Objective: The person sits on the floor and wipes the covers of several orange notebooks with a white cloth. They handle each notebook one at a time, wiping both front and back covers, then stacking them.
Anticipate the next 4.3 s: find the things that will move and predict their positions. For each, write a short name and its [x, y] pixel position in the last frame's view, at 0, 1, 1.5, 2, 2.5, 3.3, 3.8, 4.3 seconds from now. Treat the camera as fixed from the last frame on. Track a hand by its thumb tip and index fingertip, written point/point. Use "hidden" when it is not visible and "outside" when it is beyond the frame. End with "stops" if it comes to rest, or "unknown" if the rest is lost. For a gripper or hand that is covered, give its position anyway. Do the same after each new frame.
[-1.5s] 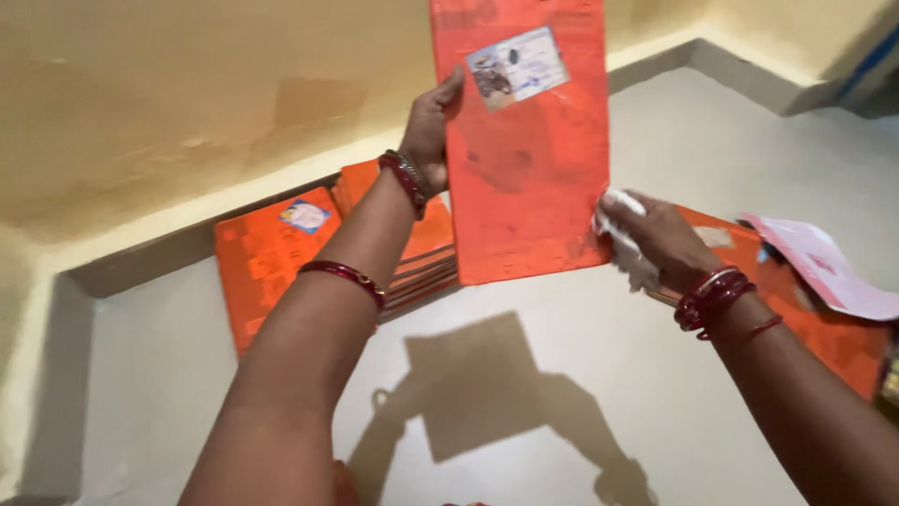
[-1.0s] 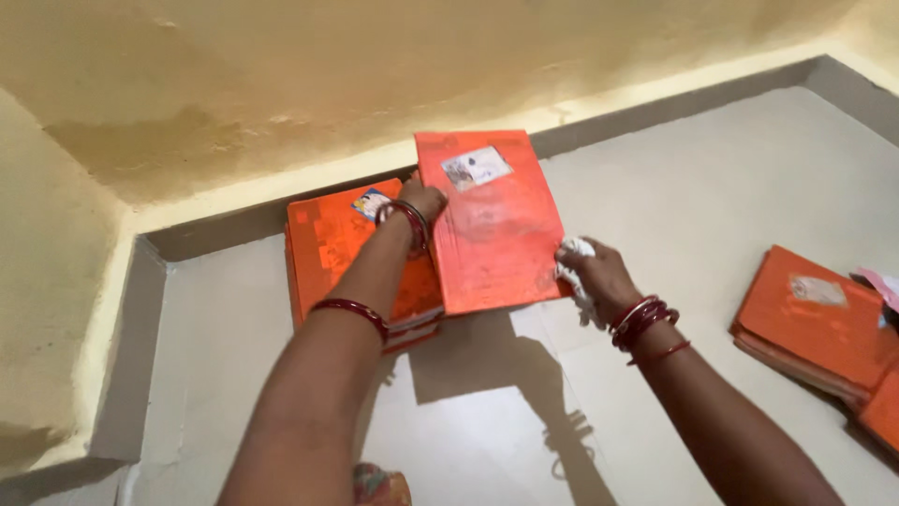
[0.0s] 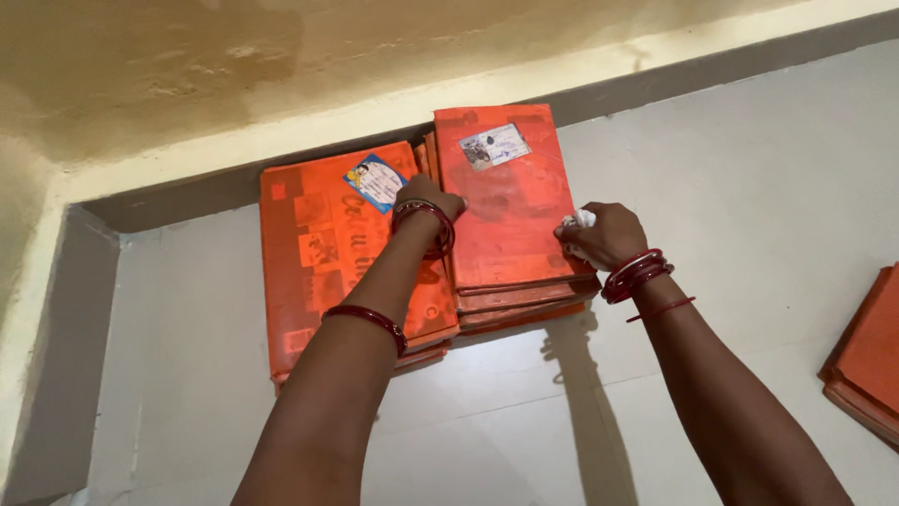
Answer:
orange notebook with white picture label: [508, 194] [490, 205] [482, 208] stops
orange notebook with Doraemon label: [874, 344] [874, 344] [874, 344] [874, 344] [874, 344] [876, 349] outside outside
white cloth: [577, 228] [560, 223] [527, 245] [732, 297] outside outside outside outside
left hand: [462, 205]/[435, 203] [469, 227]/[437, 157] [497, 270]/[474, 200] [692, 332]/[703, 271] outside [848, 386]/[797, 335] [888, 384]/[864, 351] outside
right hand: [559, 232]/[574, 233] [549, 229]/[562, 213] [521, 248]/[523, 235] [736, 303]/[729, 282] outside outside outside outside

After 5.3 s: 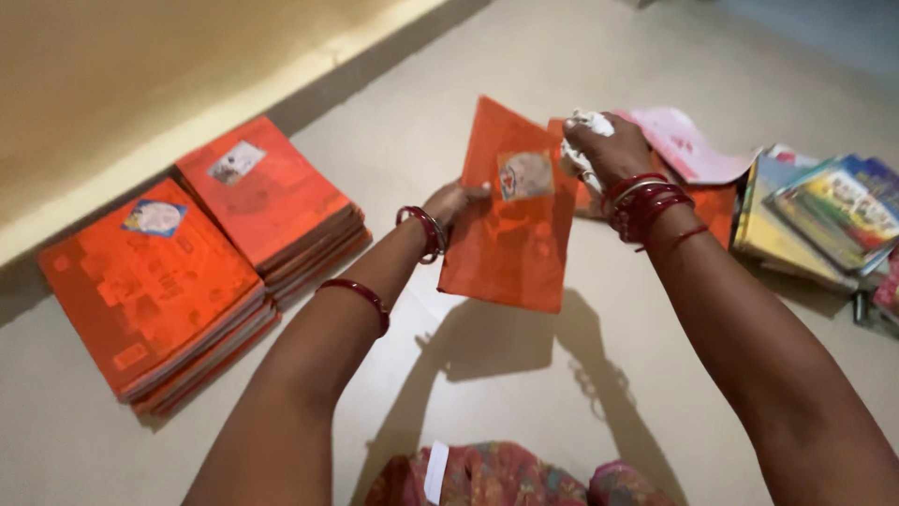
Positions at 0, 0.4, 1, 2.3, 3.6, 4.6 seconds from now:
orange notebook with Doraemon label: [513, 211] [504, 280] [497, 272] [497, 272] [497, 272] [507, 220]
white cloth: [582, 145] [552, 229] [502, 254] [528, 273] [488, 276] [550, 277]
left hand: [491, 183]/[498, 181] [481, 263]/[483, 271] [452, 313]/[464, 248] [448, 304]/[465, 236] [451, 303]/[465, 235] [524, 205]/[521, 195]
right hand: [567, 124]/[569, 128] [536, 219]/[545, 222] [496, 269]/[496, 256] [523, 295]/[518, 273] [477, 294]/[473, 270] [554, 273]/[555, 263]

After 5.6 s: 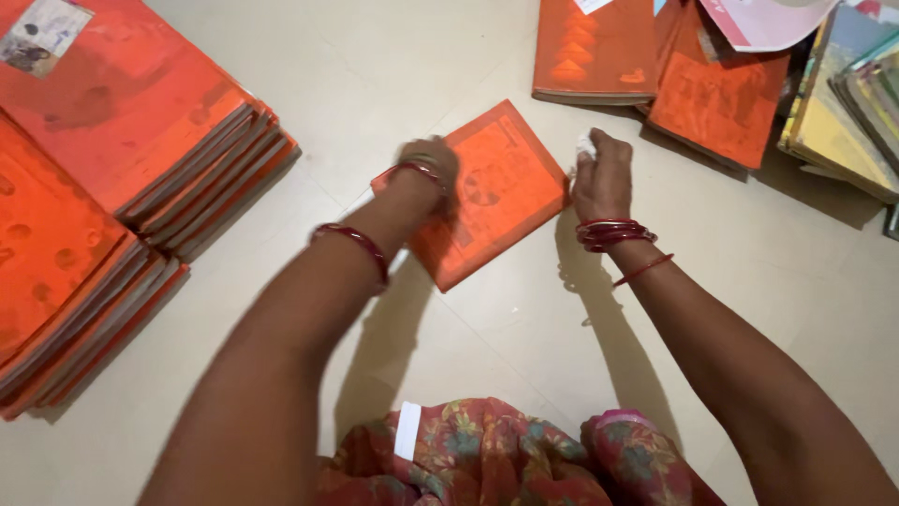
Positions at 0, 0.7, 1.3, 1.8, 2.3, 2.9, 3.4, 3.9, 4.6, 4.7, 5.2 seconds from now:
orange notebook with Doraemon label: [478, 193] [482, 186] [482, 186] [482, 186] [482, 186] [482, 186] [482, 186] [475, 191] [554, 39] [582, 5] outside
white cloth: [583, 152] [461, 214] [448, 217] [460, 137] [521, 120] [451, 230] [553, 184] [551, 182] [599, 170] [642, 136] outside
left hand: [442, 217]/[437, 180] [412, 247]/[406, 153] [414, 253]/[405, 157] [417, 251]/[405, 154] [412, 254]/[400, 160] [411, 255]/[398, 158] [424, 233]/[400, 157] [435, 199]/[407, 180] [458, 77]/[451, 48] [480, 61]/[436, 8] outside
right hand: [586, 153]/[594, 133] [478, 253]/[450, 229] [448, 258]/[431, 227] [444, 158]/[429, 138] [524, 154]/[514, 117] [454, 264]/[437, 236] [548, 211]/[543, 187] [549, 210]/[542, 184] [596, 84]/[584, 66] [611, 51]/[624, 13] [622, 26]/outside

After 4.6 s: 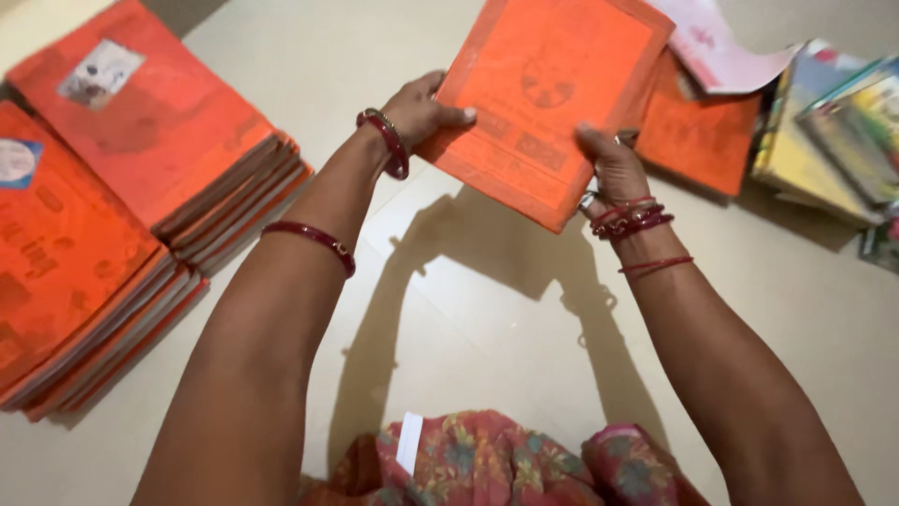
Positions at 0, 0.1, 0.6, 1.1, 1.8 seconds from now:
orange notebook with Doraemon label: [548, 91] [569, 66] outside [613, 97] [675, 9]
white cloth: [590, 194] [623, 163] outside outside outside
left hand: [473, 121]/[465, 99] [491, 107]/[453, 69] outside [693, 20]/outside outside
right hand: [583, 125]/[573, 112] [593, 98]/[601, 72] [598, 76]/outside outside outside

